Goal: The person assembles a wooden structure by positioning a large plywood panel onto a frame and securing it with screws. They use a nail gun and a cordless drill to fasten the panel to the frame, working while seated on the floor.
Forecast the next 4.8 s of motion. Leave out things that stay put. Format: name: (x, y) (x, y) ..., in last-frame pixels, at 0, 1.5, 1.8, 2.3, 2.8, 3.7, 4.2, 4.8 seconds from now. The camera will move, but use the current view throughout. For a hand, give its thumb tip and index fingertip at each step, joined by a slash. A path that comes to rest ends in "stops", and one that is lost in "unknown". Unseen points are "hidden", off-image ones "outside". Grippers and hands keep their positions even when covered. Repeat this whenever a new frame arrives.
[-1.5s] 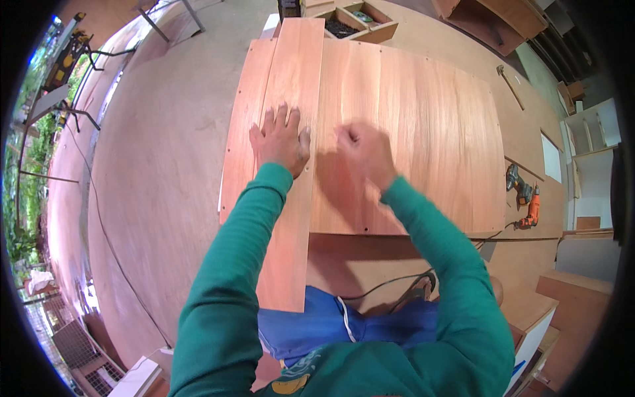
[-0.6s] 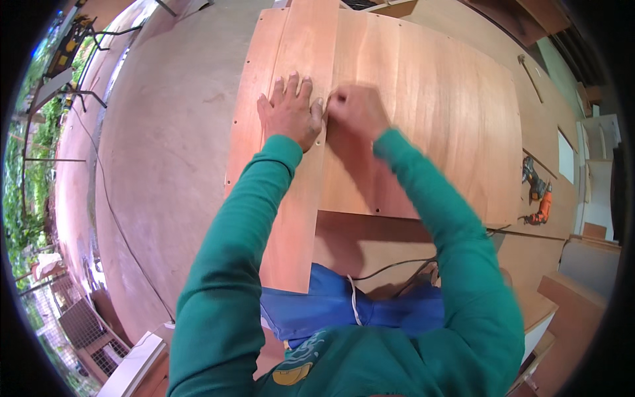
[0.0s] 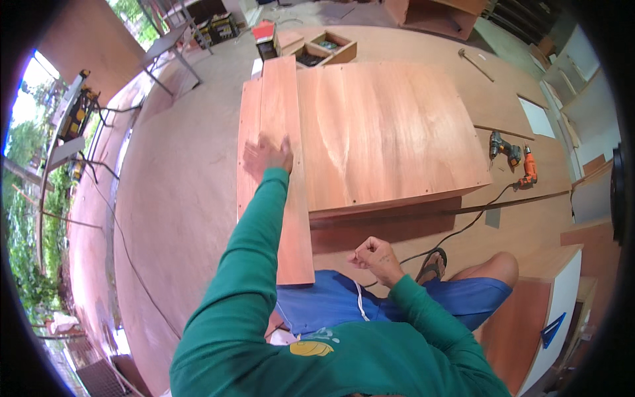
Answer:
long narrow plywood strip: (285, 164) (606, 208) (589, 295) (577, 291) (562, 295) stops
left hand: (286, 141)/(261, 133) (405, 255)/(417, 225) (374, 227)/(373, 227) (347, 240)/(338, 238) (354, 249)/(343, 244) (356, 267)/(345, 259) (358, 270)/(343, 262) (413, 187)/(395, 154)
right hand: (358, 247)/(358, 253) (545, 295)/(523, 292) (559, 324)/(538, 328) (560, 309)/(546, 310) (555, 313)/(543, 317) (552, 324)/(549, 327) (562, 307)/(558, 310) unknown

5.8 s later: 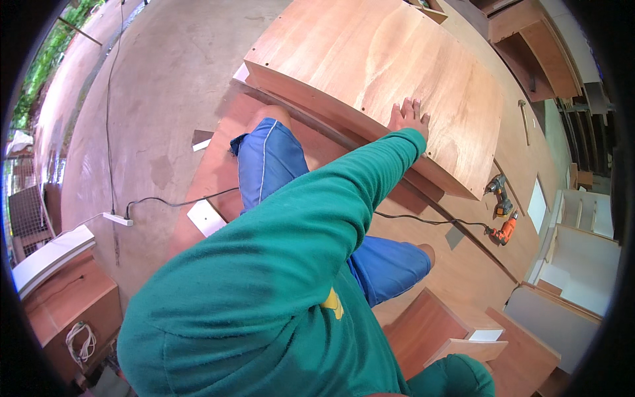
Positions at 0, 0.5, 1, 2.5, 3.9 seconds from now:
orange corded drill: (506, 230) (506, 230) (506, 230) (501, 232) (575, 245)
left hand: (419, 155)/(425, 113) (413, 141)/(421, 105) (424, 164)/(425, 119) (419, 178)/(429, 126) (434, 168)/(423, 140)
right hand: outside/(435, 394) outside unknown

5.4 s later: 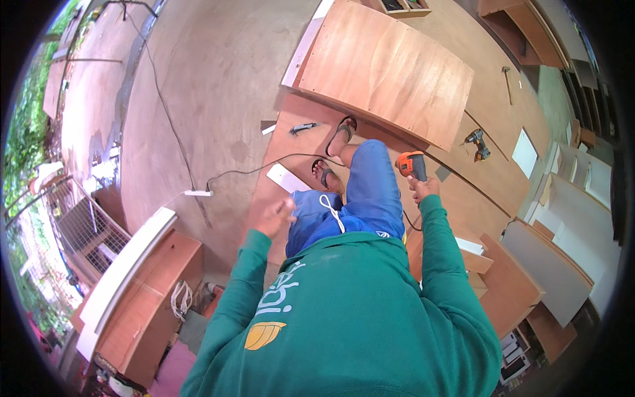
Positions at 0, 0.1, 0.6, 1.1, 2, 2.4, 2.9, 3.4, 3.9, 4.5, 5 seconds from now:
orange corded drill: (411, 165) (409, 159) (366, 129) (342, 107) (328, 102) (328, 102) (333, 93) (335, 93) (338, 94) (344, 88) (346, 88)
left hand: (290, 200)/(292, 200) (283, 173)/(284, 171) (358, 104)/(353, 126) (348, 114)/(344, 111) (330, 104)/(329, 107) (330, 103)/(329, 106) (336, 93)/(334, 98) (341, 92)/(333, 97) (342, 77)/(325, 88) (358, 91)/(342, 80) (349, 99)/(349, 77)
right hand: (409, 177)/(412, 182) (407, 174)/(409, 178) (367, 163)/(384, 143) (331, 141)/(347, 130) (310, 126)/(330, 122) (310, 125)/(323, 126) (312, 116)/(325, 116) (315, 115)/(328, 115) (326, 113)/(338, 113) stops

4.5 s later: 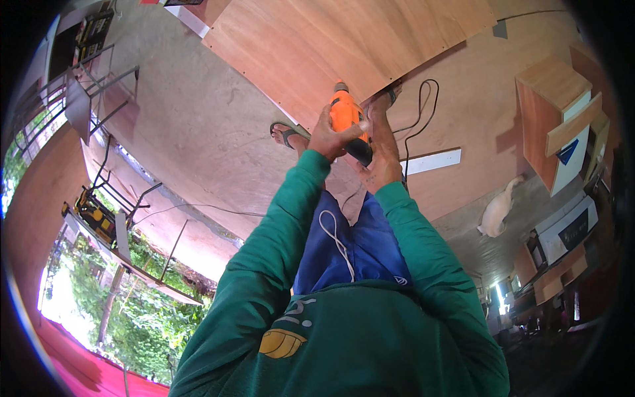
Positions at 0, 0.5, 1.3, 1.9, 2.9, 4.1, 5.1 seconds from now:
orange corded drill: (346, 118) (347, 114) (344, 113) (344, 111) (346, 100) stops
left hand: (364, 125)/(332, 104) (365, 132)/(334, 101) (361, 131)/(331, 101) (359, 130)/(327, 100) (367, 111)/(332, 94) stops
right hand: (360, 162)/(370, 138) (358, 161)/(369, 137) (355, 161)/(364, 136) (354, 159)/(363, 135) (351, 146)/(360, 136) (358, 144)/(374, 132) (362, 143)/(378, 132)

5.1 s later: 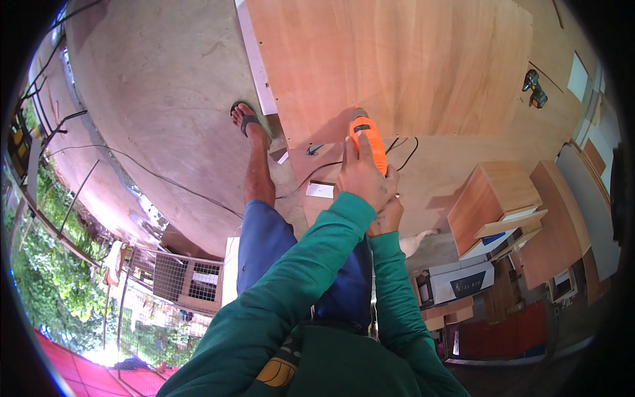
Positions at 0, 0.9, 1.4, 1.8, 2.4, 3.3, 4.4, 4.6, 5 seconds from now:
orange corded drill: (367, 142) (364, 135) (379, 191) (398, 142) (401, 81) (376, 31) (382, 10) stops
left hand: (386, 170)/(356, 133) (383, 161)/(353, 128) (406, 237)/(368, 178) (415, 198)/(378, 122) (428, 143)/(381, 61) (407, 77)/(355, 8) (419, 44)/outside (423, 34)/outside (423, 36)/outside
right hand: (357, 193)/(371, 184) (356, 185)/(367, 174) (374, 238)/(384, 224) (388, 199)/(395, 185) (392, 150)/(400, 136) (366, 96)/(378, 88) (372, 67)/(388, 65) (372, 63)/(387, 62) (371, 60)/(387, 59)

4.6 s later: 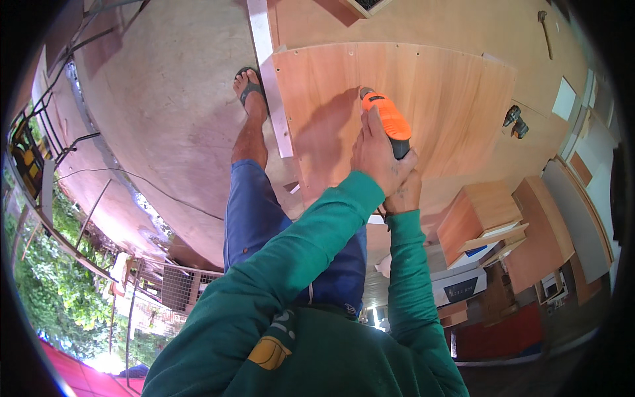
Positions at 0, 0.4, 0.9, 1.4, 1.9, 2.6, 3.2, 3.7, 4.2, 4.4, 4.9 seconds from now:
orange corded drill: (387, 118) (384, 120) (381, 121) (381, 120) (382, 119) (381, 119) (458, 237) (476, 255) (472, 267) (474, 269) (476, 248)
left hand: (411, 152)/(372, 106) (410, 156)/(370, 109) (400, 155)/(364, 110) (404, 156)/(363, 109) (401, 151)/(364, 106) (403, 155)/(367, 106) (298, 240)/(267, 214) (276, 294)/(261, 274) (335, 274)/(327, 255) (345, 285)/(330, 263) (483, 279)/(482, 243)
right hand: (375, 167)/(385, 160) (375, 166)/(385, 158) (371, 167)/(387, 158) (373, 163)/(385, 155) (372, 162)/(384, 156) (372, 161)/(381, 155) (441, 262)/(444, 258) (463, 268)/(464, 265) (461, 280)/(462, 278) (462, 282)/(464, 278) (460, 262)/(465, 254)

